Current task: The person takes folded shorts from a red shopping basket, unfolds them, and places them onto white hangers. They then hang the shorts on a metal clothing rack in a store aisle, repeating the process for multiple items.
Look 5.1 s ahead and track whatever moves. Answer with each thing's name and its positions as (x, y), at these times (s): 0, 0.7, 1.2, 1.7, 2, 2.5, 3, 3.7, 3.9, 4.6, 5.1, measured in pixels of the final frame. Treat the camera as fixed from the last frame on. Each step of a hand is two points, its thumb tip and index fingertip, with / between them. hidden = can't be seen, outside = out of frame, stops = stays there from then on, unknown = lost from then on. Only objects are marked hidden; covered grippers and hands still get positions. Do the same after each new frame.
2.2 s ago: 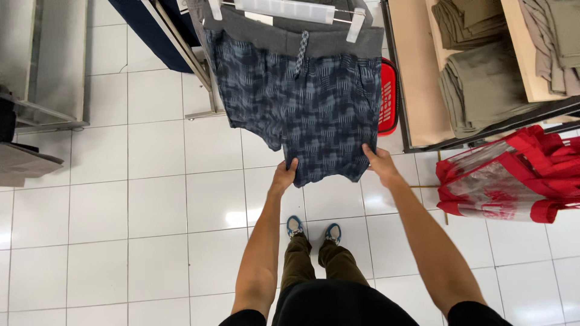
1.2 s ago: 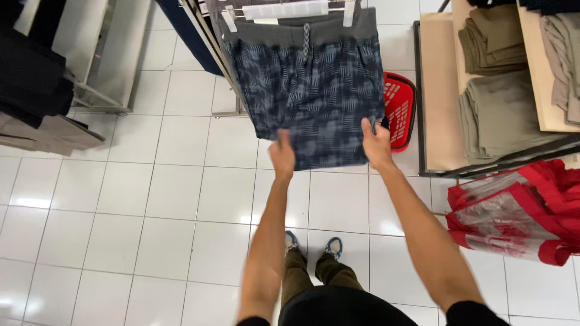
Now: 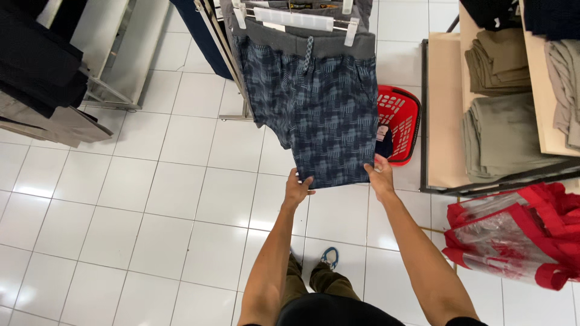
dark gray-blue patterned shorts: (313, 100) (302, 75) (302, 75) (291, 73) (291, 82) (294, 67) (297, 62) (299, 70) stops
white clip hanger: (295, 19) (295, 19) (295, 19) (286, 18) (288, 25) outside (289, 2) outside stops
left hand: (315, 176)/(306, 168) (273, 121)/(277, 114) (234, 57)/(235, 46) (240, 22)/(242, 3) (238, 27)/(225, 1) outside (241, 8)/outside (245, 69)/(245, 63) outside outside outside
right hand: (362, 161)/(374, 149) (366, 99)/(357, 96) (340, 42)/(333, 46) (335, 27)/(323, 17) (349, 41)/(360, 24) (357, 13)/(360, 1) (353, 14)/(356, 3) (377, 99)/(374, 94) (374, 18)/(371, 12) outside outside

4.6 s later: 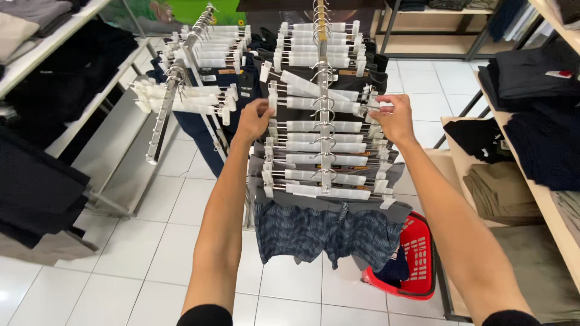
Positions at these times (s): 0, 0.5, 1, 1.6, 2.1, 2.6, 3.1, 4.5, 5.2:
white clip hanger: (324, 105) (325, 102) (347, 108) (445, 105) (342, 208) (322, 212) (318, 206) (325, 209) (325, 209)
left hand: (278, 106)/(276, 97) (279, 103)/(277, 90) (305, 95)/(301, 80) (282, 152)/(285, 139) (279, 216)/(276, 200) (271, 212)/(267, 197) (267, 198)/(265, 182) (404, 269)/(406, 266) (385, 254)/(373, 251)
right hand: (367, 113)/(375, 97) (374, 104)/(375, 95) (400, 114)/(404, 107) (518, 128)/(512, 123) (404, 204)/(407, 192) (377, 222)/(382, 198) (369, 224)/(380, 200) (437, 274)/(436, 272) (398, 256)/(403, 257)

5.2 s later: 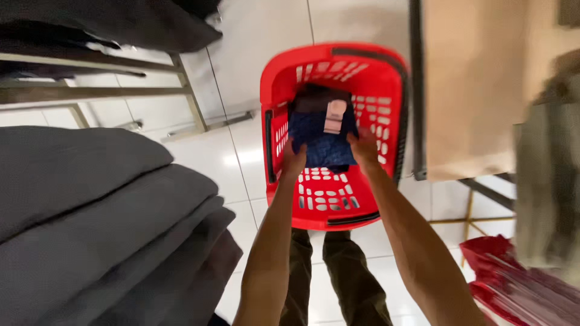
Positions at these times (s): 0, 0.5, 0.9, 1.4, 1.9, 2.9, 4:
blue shorts with gray waistband: (324, 134) (322, 134) (332, 160) (340, 258) outside outside outside
left hand: (310, 139)/(291, 131) (313, 132)/(290, 133) (327, 152)/(306, 141) (333, 307)/(312, 229) outside outside outside
right hand: (338, 130)/(349, 122) (329, 138)/(338, 135) (335, 165)/(346, 158) (379, 287)/(412, 230) outside outside outside

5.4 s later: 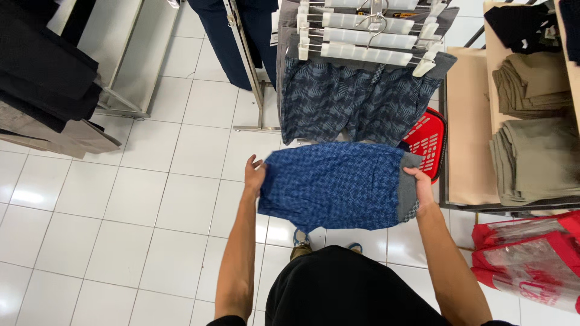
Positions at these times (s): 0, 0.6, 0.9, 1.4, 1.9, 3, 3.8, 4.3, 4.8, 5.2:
blue shorts with gray waistband: (337, 186) (348, 184) (332, 171) (342, 184) (349, 159) (354, 157) (360, 170) (366, 162) (369, 150) (372, 141)
left hand: (268, 165)/(256, 153) (361, 188)/(358, 160) (325, 172)/(312, 159) (325, 142)/(303, 120) (368, 173)/(328, 126) (323, 168)/(311, 163) (316, 138)/(310, 136) (308, 127)/(312, 118) (307, 100)/(310, 99) (327, 111)/(321, 98)
right hand: (404, 171)/(397, 169) (375, 153)/(362, 158) (379, 186)/(389, 151) (355, 169)/(359, 151) (361, 132)/(357, 127) (392, 157)/(404, 136) (400, 180)/(408, 167) (418, 162)/(432, 167) (421, 144)/(435, 145) (438, 122)/(439, 120)

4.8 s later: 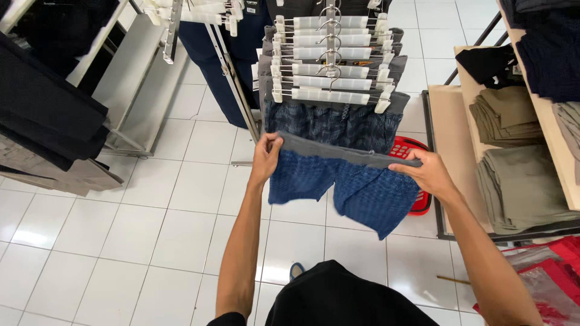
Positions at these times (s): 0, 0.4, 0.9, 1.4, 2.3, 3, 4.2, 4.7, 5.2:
white clip hanger: (331, 96) (331, 96) (331, 96) (334, 97) (308, 117) (298, 149) (252, 171) (265, 162) (287, 170)
blue shorts with gray waistband: (341, 179) (343, 171) (330, 175) (275, 185) (249, 194) (242, 183) (225, 200) (260, 193) (308, 207)
left hand: (282, 136)/(284, 135) (300, 145)/(295, 134) (302, 155)/(305, 150) (293, 169)/(299, 160) (263, 171)/(267, 165) (254, 152)/(252, 143) (181, 141)/(187, 139) (208, 157)/(211, 157) (274, 170)/(278, 163)
right hand: (389, 173)/(403, 173) (401, 152)/(403, 150) (384, 144)/(390, 138) (264, 98)/(276, 77) (255, 111)/(254, 97) (263, 150)/(261, 140) (274, 167)/(274, 155) (313, 166)/(309, 167) (311, 176)/(318, 176)

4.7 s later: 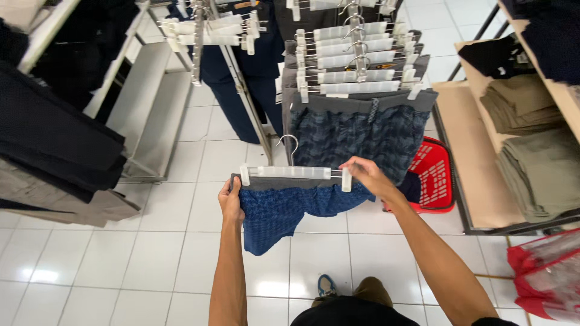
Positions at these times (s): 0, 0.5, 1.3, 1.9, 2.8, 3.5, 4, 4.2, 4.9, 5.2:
white clip hanger: (295, 172) (317, 177) (341, 200) (338, 200) (334, 198) (338, 188) (360, 146) (368, 114) (362, 108) (362, 108)
blue shorts with gray waistband: (295, 204) (348, 213) (368, 225) (360, 213) (362, 224) (346, 222) (358, 194) (366, 166) (360, 151) (366, 161)
left hand: (238, 173)/(240, 173) (308, 179)/(311, 172) (361, 192)/(361, 182) (355, 191)/(352, 182) (308, 209)/(295, 199) (297, 205)/(291, 204) (307, 163)/(306, 155) (318, 126)/(318, 116) (304, 157)/(287, 149) (296, 174)/(300, 173)
right hand: (347, 170)/(341, 172) (345, 181)/(351, 180) (371, 202)/(368, 198) (373, 201)/(371, 190) (390, 191)/(407, 186) (389, 193)/(393, 184) (412, 154)/(422, 145) (417, 118)/(426, 112) (347, 174)/(343, 168) (343, 159)/(351, 164)

